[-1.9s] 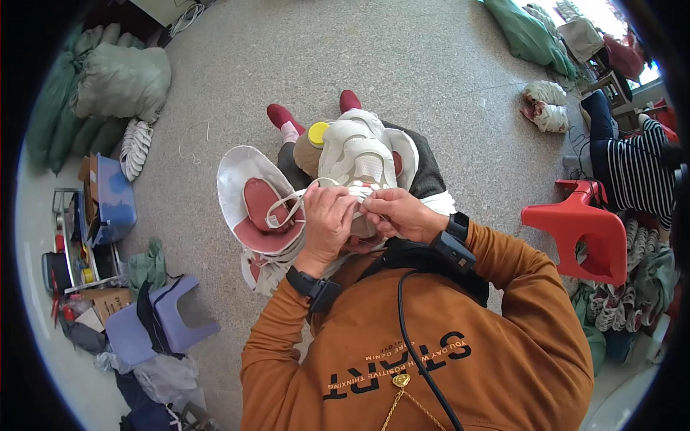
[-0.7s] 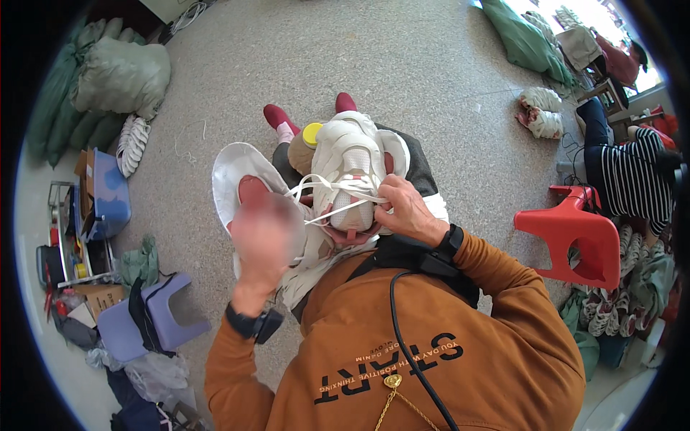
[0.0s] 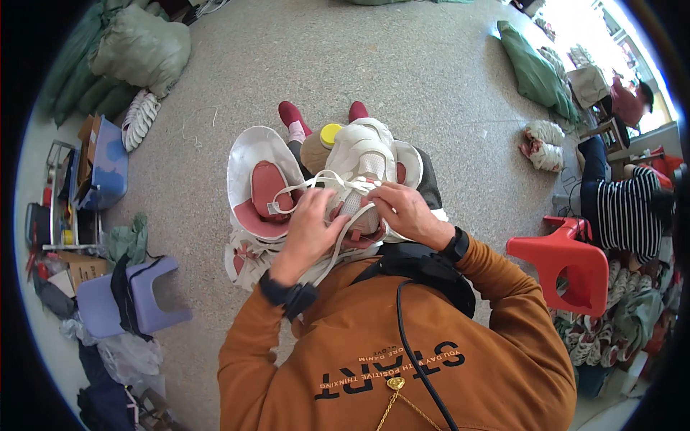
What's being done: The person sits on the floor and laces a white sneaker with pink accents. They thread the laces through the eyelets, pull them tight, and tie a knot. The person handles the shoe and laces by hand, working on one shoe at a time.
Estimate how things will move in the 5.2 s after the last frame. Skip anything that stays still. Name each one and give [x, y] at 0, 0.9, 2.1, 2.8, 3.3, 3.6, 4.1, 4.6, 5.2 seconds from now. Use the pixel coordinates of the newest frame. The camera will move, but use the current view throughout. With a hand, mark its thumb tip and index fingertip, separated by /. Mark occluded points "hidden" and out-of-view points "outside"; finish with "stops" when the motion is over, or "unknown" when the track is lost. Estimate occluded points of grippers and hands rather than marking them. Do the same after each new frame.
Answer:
flat white shoelace: [345, 192] [337, 183] [363, 195] [366, 197] [371, 202] [369, 201] [372, 190] [365, 197] [366, 192]
left hand: [342, 214]/[333, 194] [345, 192]/[345, 190] [347, 178]/[346, 170] [349, 189]/[339, 193] [346, 200]/[342, 194] [352, 201]/[349, 192] [350, 208]/[356, 203] [346, 264]/[350, 255] [351, 215]/[355, 209]
right hand: [377, 204]/[372, 200] [353, 196]/[362, 191] [391, 205]/[395, 203] [383, 217]/[394, 218] [431, 241]/[444, 243] [401, 241]/[401, 237] [414, 186]/[413, 189] [393, 190]/[389, 186] [376, 222]/[376, 215]

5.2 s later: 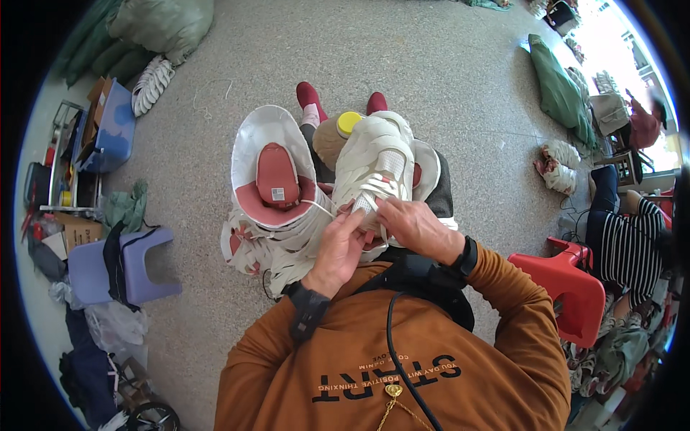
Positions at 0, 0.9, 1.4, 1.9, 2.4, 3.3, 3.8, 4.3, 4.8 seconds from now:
flat white shoelace: [377, 189] [377, 203] [306, 193] [356, 184] [369, 198] [354, 197] [354, 197] [356, 196] [366, 196]
left hand: [358, 211]/[363, 206] [376, 210]/[383, 202] [368, 192]/[373, 192] [374, 207]/[382, 203] [372, 204]/[380, 199] [376, 209]/[380, 201] [376, 209]/[381, 203] stops
right hand: [384, 222]/[385, 214] [389, 227]/[396, 225] [245, 158]/[243, 172] [384, 209]/[387, 213] [415, 223]/[417, 221] [383, 205]/[386, 202] [384, 208]/[390, 206] [388, 208]/[388, 204] [395, 221]/[397, 219]

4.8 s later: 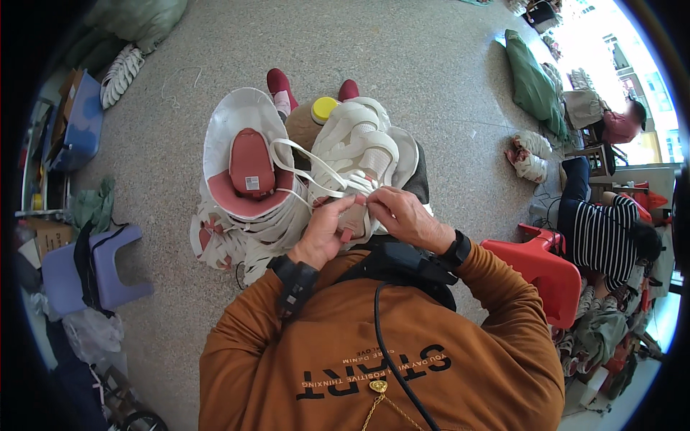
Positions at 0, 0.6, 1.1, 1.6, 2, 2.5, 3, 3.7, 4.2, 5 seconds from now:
flat white shoelace: [343, 183] [364, 195] [361, 191] [360, 192] [355, 188] [350, 195] [371, 193] [376, 190] [357, 188] [357, 187]
left hand: [351, 196]/[360, 194] [350, 201]/[355, 189] [349, 207]/[351, 192] [340, 223]/[340, 215] [347, 225]/[339, 224] [344, 228]/[341, 236] [313, 229]/[320, 233] [344, 201]/[350, 187] [342, 204]/[348, 190] [341, 208]/[349, 193]
right hand: [374, 209]/[375, 206] [447, 229]/[450, 235] [398, 209]/[398, 212] [377, 205]/[366, 214] [370, 215]/[365, 224] [359, 223]/[356, 226] [425, 218]/[419, 216] [523, 189]/[518, 174] [367, 202]/[367, 211] [367, 207]/[366, 214]

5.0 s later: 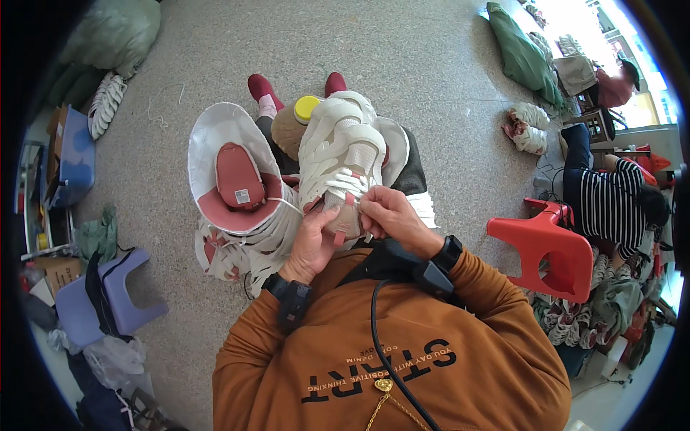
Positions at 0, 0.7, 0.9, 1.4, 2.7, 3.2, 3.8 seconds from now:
flat white shoelace: [349, 185] [348, 184] [345, 183] [341, 196] [330, 185] [334, 183] [347, 186]
left hand: [335, 209]/[342, 191] [343, 205]/[351, 195] [344, 208]/[351, 195] [344, 231]/[345, 230] [291, 193]/[295, 185] [303, 192]/[302, 174] [291, 186]/[293, 182]
right hand: [361, 204]/[362, 211] [360, 200]/[363, 198] [358, 201]/[362, 197] [301, 143]/[306, 148] [368, 194]/[357, 190] [361, 207]/[371, 208] [413, 217]/[407, 227]

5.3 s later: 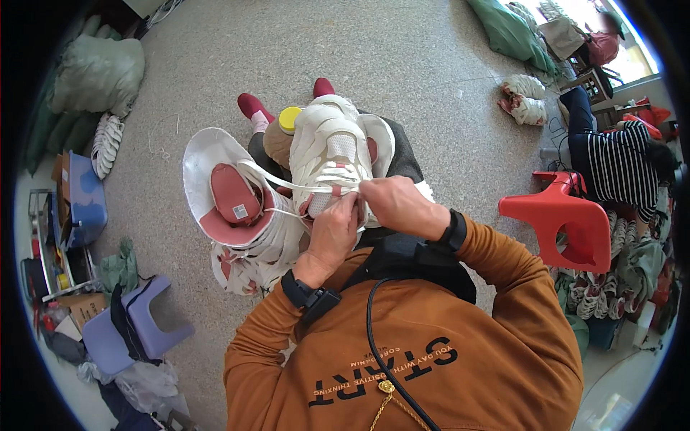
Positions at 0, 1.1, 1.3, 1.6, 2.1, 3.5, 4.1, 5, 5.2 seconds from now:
flat white shoelace: [332, 185] [328, 187] [326, 187] [334, 180] [342, 184] [320, 190] [320, 181] [341, 173] [341, 172]
left hand: [355, 206]/[357, 198] [308, 236]/[304, 234] [325, 216]/[323, 214] [332, 176]/[341, 182] [321, 170]/[334, 176] [279, 252]/[267, 248] [306, 201]/[314, 178] [303, 183]/[299, 184] [304, 179]/[304, 180]
right hand: [369, 200]/[372, 197] [367, 197]/[367, 185] [367, 194]/[368, 186] [362, 207]/[368, 211] [359, 206]/[370, 207] [355, 211]/[361, 193] [328, 194]/[324, 180] [415, 149]/[404, 160] [414, 149]/[402, 161]

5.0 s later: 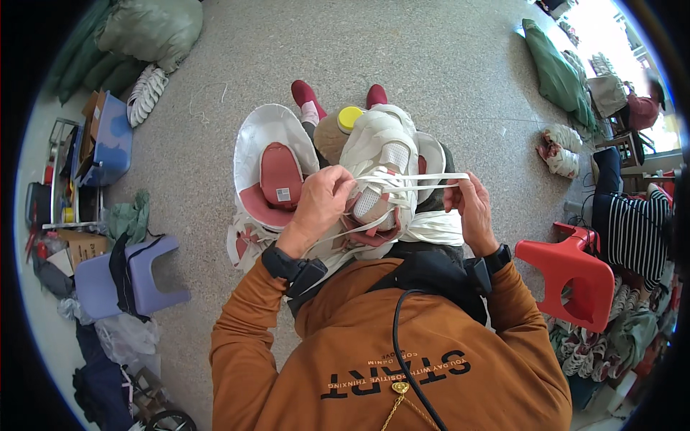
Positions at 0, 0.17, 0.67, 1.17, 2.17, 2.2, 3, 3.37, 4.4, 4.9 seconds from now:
white sneaker upper with pink accents: [383, 181] [383, 181] [383, 183] [384, 182] [382, 179] [383, 179] [385, 182] [392, 183] [399, 185] [387, 184]
flat white shoelace: [390, 182] [390, 181] [392, 184] [395, 181] [368, 181] [369, 184] [381, 190] [388, 191] stops
left hand: [352, 183]/[348, 183] [354, 179]/[352, 180] [353, 178]/[350, 177] [360, 187]/[355, 187] [355, 191]/[352, 189] [355, 192]/[351, 189] [353, 184]/[353, 173] [379, 211]/[380, 205] [295, 181]/[307, 170] [388, 227]/[387, 222]
right hand: [462, 177]/[450, 184] [462, 177]/[448, 185] [459, 180]/[446, 189] [450, 152]/[433, 157] [392, 214]/[399, 210] [401, 220]/[409, 217] [413, 221]/[414, 215] [408, 241]/[408, 237] [453, 244]/[457, 262] [550, 205]/[533, 209]

